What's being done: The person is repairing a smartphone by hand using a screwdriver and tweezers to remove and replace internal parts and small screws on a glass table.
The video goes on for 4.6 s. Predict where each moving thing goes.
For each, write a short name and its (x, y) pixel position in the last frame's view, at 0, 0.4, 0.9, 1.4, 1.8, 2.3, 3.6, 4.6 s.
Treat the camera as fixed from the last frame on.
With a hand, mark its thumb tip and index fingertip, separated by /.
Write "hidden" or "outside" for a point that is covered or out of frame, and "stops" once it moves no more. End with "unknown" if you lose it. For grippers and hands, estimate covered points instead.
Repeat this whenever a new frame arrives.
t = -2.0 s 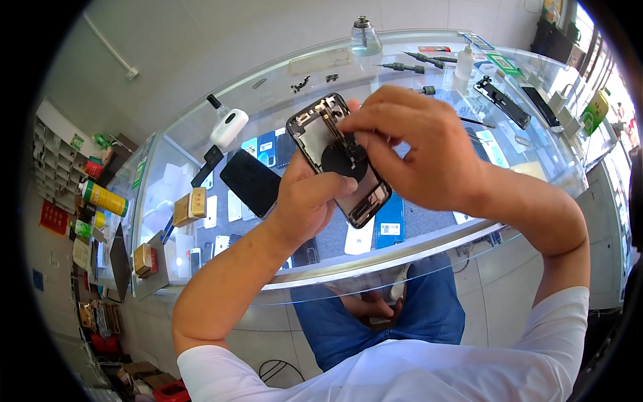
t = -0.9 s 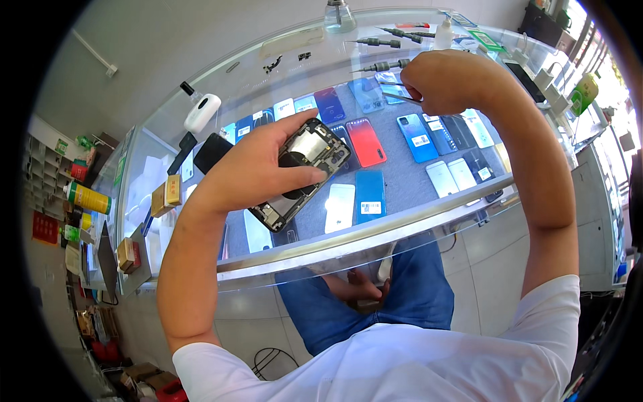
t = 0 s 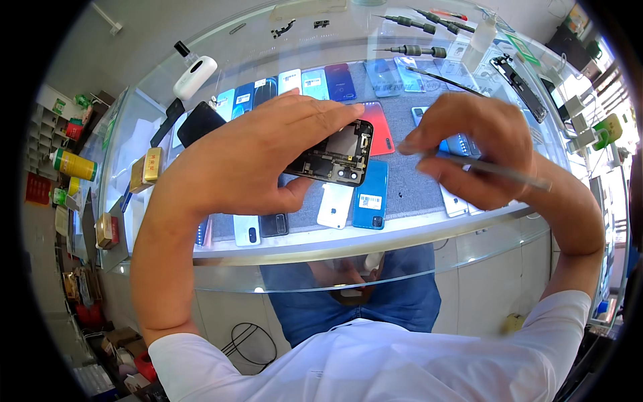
open smartphone housing: (327, 149) (321, 138) (327, 130) (328, 131) (327, 130) (328, 131) (319, 128) (349, 142)
metal tweezers: (480, 166) (435, 192) (423, 190) (424, 182) (418, 193) (427, 186) (462, 133) hidden
left hand: (292, 172)/(364, 113) (274, 157)/(365, 119) (288, 164)/(335, 142) (296, 165)/(333, 145) (295, 165)/(331, 144) (299, 168)/(337, 147) (267, 150)/(315, 99) (323, 182)/(323, 114)
right hand: (427, 165)/(425, 143) (394, 185)/(390, 170) (387, 177)/(380, 167) (381, 174)/(376, 162) (386, 178)/(380, 166) (380, 168)/(391, 163) (454, 124)/(443, 116) (426, 133)/(418, 124)

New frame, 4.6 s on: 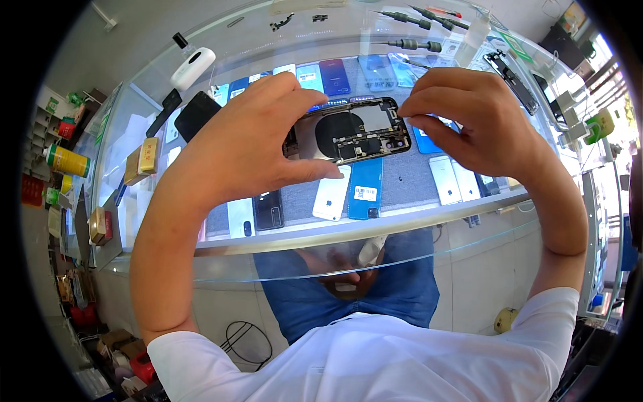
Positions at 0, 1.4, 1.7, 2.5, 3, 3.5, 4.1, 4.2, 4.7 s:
open smartphone housing: (347, 132) (354, 130) (354, 131) (349, 138) (347, 132) (348, 130) (320, 126) (319, 115) (315, 77)
metal tweezers: hidden hidden hidden hidden (430, 85) (430, 85) (440, 111) (411, 90) (481, 57)
left hand: (321, 171)/(321, 104) (344, 172)/(330, 107) (346, 174)/(331, 109) (324, 176)/(339, 90) (328, 175)/(330, 92) (331, 173)/(321, 94) (326, 124)/(299, 117) (320, 106)/(310, 114) (321, 86)/(324, 57)
right hand: (421, 122)/(413, 113) (399, 125)/(398, 123) (402, 123)/(397, 121) (406, 149)/(399, 139) (412, 166)/(396, 152) (407, 166)/(391, 157) (425, 91)/(417, 71) (423, 102)/(405, 80) (456, 67)/(428, 48)

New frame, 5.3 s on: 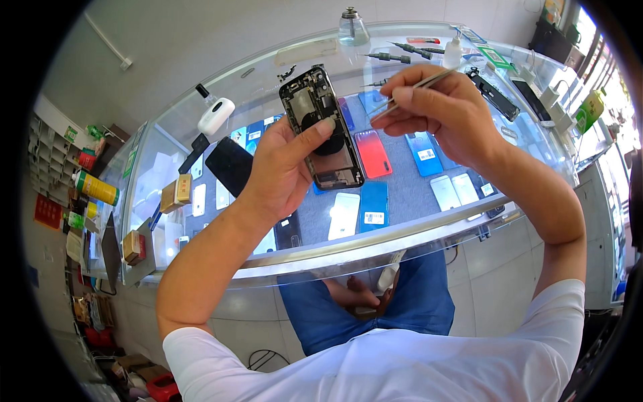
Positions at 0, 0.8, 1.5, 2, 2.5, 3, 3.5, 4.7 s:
open smartphone housing: (321, 129) (311, 124) (306, 121) (305, 118) (309, 134) (320, 143) (323, 146) (307, 144)
metal tweezers: (412, 94) (406, 91) (402, 92) (399, 89) (377, 84) (359, 113) (359, 110) (396, 59)
left hand: (322, 119)/(331, 111) (306, 114)/(323, 114) (305, 115)/(311, 107) (306, 113)/(307, 104) (319, 119)/(317, 109) (330, 128)/(326, 116) (332, 131)/(329, 119) (315, 128)/(312, 119)
right hand: (400, 84)/(384, 88) (375, 88)/(360, 89) (366, 91)/(355, 94) (369, 87)/(353, 94) (357, 116)/(356, 125) (358, 135)/(370, 144) (359, 139)/(372, 146) (385, 75)/(390, 89)

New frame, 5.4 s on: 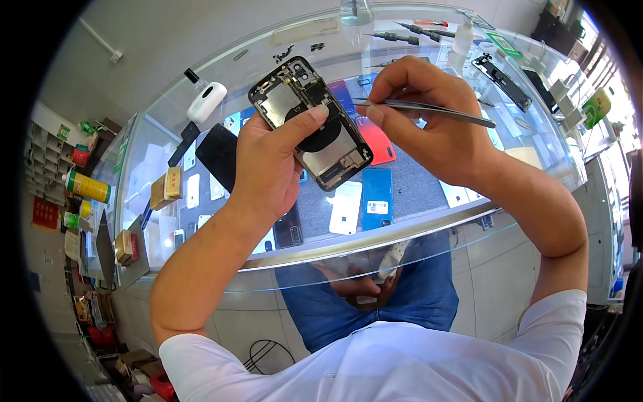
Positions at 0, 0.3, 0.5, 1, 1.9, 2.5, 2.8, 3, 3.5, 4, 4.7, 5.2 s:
open smartphone housing: (310, 124) (310, 126) (310, 126) (311, 127) (313, 129) (314, 129) (312, 128) (313, 126) (317, 127) (315, 129) (343, 166) (349, 186)
metal tweezers: (426, 110) (417, 123) (414, 124) (410, 130) (411, 127) (411, 133) (421, 136) (423, 127) (432, 94) (408, 125) (411, 120) (411, 120)
gray precision screwdriver: (390, 63) (390, 63) (390, 63) (390, 63) (390, 63) (390, 63) (390, 63) (390, 63) (390, 63) (390, 63) (390, 63) (406, 59)
left hand: (319, 111)/(315, 96) (318, 112)/(315, 97) (318, 112)/(315, 99) (321, 114)/(316, 99) (323, 115)/(318, 99) (323, 117)/(315, 98) (321, 115)/(312, 98) (322, 112)/(313, 96) (325, 114)/(320, 98) (312, 114)/(318, 99) (318, 127)/(323, 159) (323, 160)/(314, 196)
right hand: (374, 114)/(376, 97) (371, 125)/(371, 108) (369, 127)/(368, 111) (367, 128)/(369, 112) (369, 126)/(369, 112) (366, 128)/(370, 122) (369, 121)/(368, 120) (371, 114)/(364, 114) (398, 98)/(391, 89) (418, 108)/(394, 113) (420, 59)/(406, 46) (417, 59)/(400, 52)

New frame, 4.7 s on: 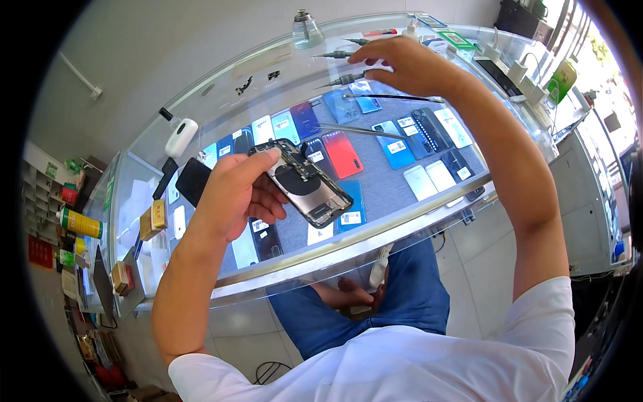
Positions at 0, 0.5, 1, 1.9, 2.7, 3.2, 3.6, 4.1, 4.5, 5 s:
open smartphone housing: (300, 182) (309, 199) (316, 200) (325, 197) stops
gray precision screwdriver: (347, 79) (347, 74) (340, 76) (259, 115) (274, 130) (273, 132) (272, 134) stops
left hand: (276, 150)/(286, 178) (284, 179)/(281, 213) (292, 185)/(279, 216) (303, 246)/(312, 217) (313, 246)/(324, 212) stops
right hand: (370, 69)/(356, 60) (366, 71)/(350, 66) (356, 59)/(345, 50) (283, 74)/(285, 67) (297, 112)/(283, 108) (290, 119)/(284, 108) (290, 120)/(284, 110) (289, 120)/(283, 112) (289, 123)/(279, 117) (299, 122)/(278, 116)

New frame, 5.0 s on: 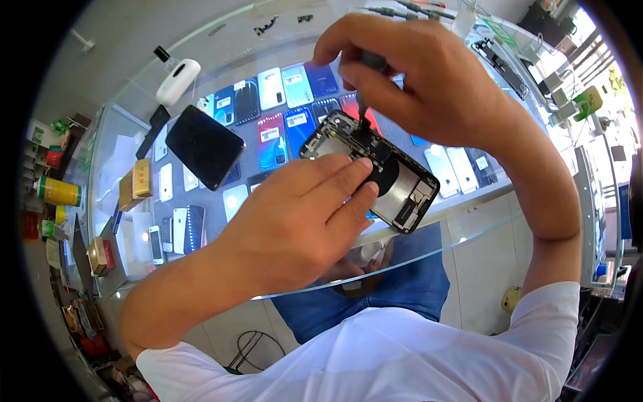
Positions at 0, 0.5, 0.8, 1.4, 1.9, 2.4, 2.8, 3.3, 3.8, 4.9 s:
gray precision screwdriver: (370, 74) (378, 75) (380, 73) (377, 63) (376, 49) (408, 7) (402, 18) (397, 74) (393, 76) (391, 89)
left hand: (345, 223)/(368, 191) (352, 219)/(373, 190) (352, 218)/(372, 189) (330, 130)/(323, 104) (317, 115)/(313, 108) (285, 71)/(283, 67) (272, 69)/(277, 61) (327, 219)/(359, 179) (331, 230)/(362, 183) (322, 222)/(361, 182)
right hand: (361, 72)/(334, 59) (370, 84)/(351, 64) (363, 77)/(353, 60) (372, 41)/(358, 24) (376, 22)/(367, 10) outside outside (384, 69)/(362, 58) (377, 73)/(359, 63) (381, 112)/(359, 81)

